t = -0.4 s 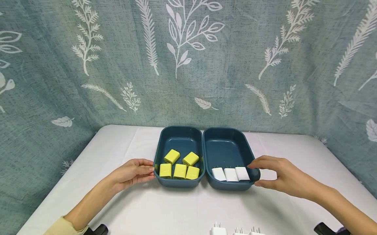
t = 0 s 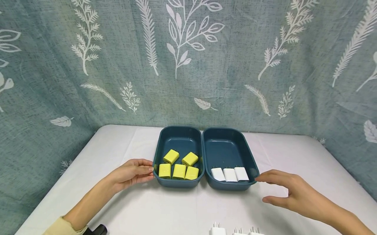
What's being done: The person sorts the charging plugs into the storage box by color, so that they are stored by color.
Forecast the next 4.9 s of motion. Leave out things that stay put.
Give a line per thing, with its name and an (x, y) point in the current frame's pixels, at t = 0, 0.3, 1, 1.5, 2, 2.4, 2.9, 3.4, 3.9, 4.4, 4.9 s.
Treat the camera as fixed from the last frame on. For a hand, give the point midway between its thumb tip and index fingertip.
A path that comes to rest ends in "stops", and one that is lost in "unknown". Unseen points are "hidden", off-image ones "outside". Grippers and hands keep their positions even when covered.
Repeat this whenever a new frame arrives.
white charging plug: (256, 232) (256, 232) (256, 232) (256, 232) (252, 232) (251, 232) (256, 228) (254, 219) (248, 198) (241, 183) (233, 170)
right hand: (260, 187) (263, 199) (261, 226) (256, 233) outside outside (257, 228) (257, 215) (251, 197) (245, 182) (237, 169)

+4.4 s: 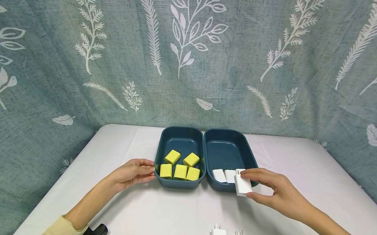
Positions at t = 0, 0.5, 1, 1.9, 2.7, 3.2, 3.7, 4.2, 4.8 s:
white charging plug: (243, 185) (235, 172) (226, 162) (216, 155) (214, 161) stops
right hand: (246, 183) (239, 170) (230, 162) (218, 154) (217, 156) (224, 155) (233, 161) (239, 173) (243, 193)

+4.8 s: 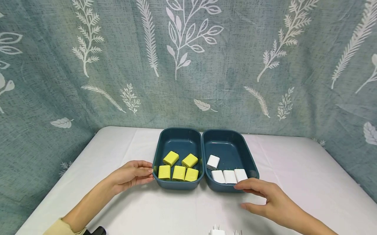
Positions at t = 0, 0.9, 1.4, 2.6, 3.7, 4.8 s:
white charging plug: (237, 233) (237, 233) (237, 233) (242, 229) (245, 190) (236, 162)
right hand: (241, 193) (242, 229) outside (240, 229) (248, 190) (237, 162)

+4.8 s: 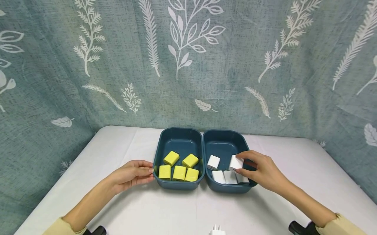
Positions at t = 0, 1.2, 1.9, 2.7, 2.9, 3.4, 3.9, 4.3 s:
white charging plug: (236, 163) (227, 158) (227, 162) stops
right hand: (238, 162) (229, 157) (227, 156) (232, 160) (232, 161) (231, 169) (230, 181) (228, 197)

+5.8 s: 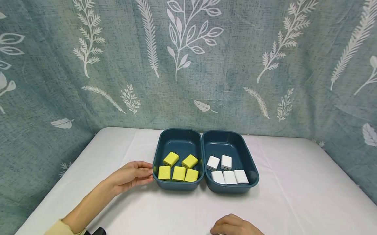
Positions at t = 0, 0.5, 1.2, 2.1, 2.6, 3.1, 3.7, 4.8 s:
white charging plug: (217, 234) (224, 228) (238, 194) (245, 166) (243, 160) (240, 158) (237, 156) (236, 161)
right hand: (216, 234) (224, 226) (241, 193) (247, 165) (245, 159) (240, 157) (238, 155) (243, 156)

